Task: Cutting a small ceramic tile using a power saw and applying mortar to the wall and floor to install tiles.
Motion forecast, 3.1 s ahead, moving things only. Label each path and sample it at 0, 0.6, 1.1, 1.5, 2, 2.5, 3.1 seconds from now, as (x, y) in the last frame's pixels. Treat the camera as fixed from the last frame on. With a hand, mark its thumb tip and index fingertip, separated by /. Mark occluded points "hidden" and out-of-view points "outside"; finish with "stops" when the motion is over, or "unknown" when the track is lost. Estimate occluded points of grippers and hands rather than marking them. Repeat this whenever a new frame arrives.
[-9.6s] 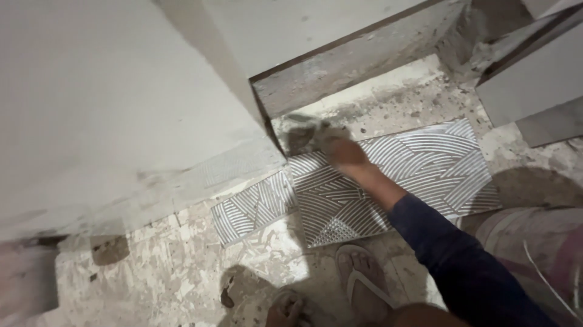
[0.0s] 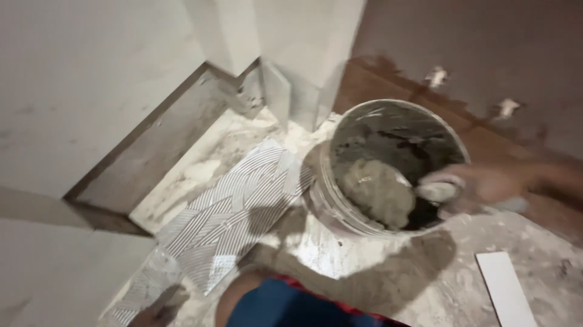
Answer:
metal mortar trowel: (394, 193) (273, 174) (273, 181) (287, 183) (294, 176) (279, 182) (280, 157)
left hand: (180, 310)/(180, 297) (207, 248)/(200, 255) (208, 254)/(200, 256) (210, 253)/(203, 256) (219, 260)/(219, 260) (220, 252)/(215, 254) (217, 257)/(208, 258)
right hand: (443, 215)/(426, 192) (287, 216)/(287, 192) (288, 217)/(288, 199) (298, 215)/(300, 198) (298, 207)/(307, 195) (298, 201)/(297, 186) (279, 159)/(284, 164)

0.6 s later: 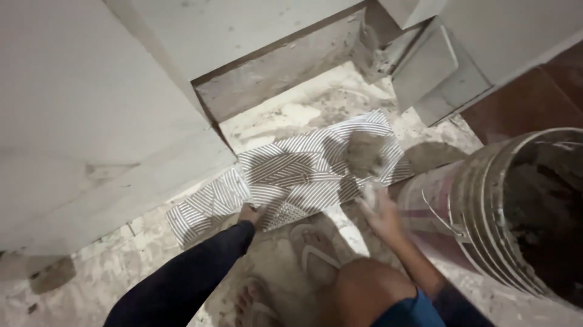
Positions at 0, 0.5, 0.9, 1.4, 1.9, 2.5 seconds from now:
metal mortar trowel: (366, 165) (357, 171) (365, 177) (380, 173) (359, 173) (361, 149)
left hand: (264, 209)/(254, 212) (263, 214)/(255, 214) (262, 214)/(253, 214) (266, 223)/(265, 223) (275, 217)/(267, 216) (267, 220)/(257, 218)
right hand: (368, 209)/(374, 187) (361, 209)/(365, 193) (366, 211)/(373, 196) (375, 204)/(386, 196) (373, 198)/(375, 184) (360, 151)/(360, 157)

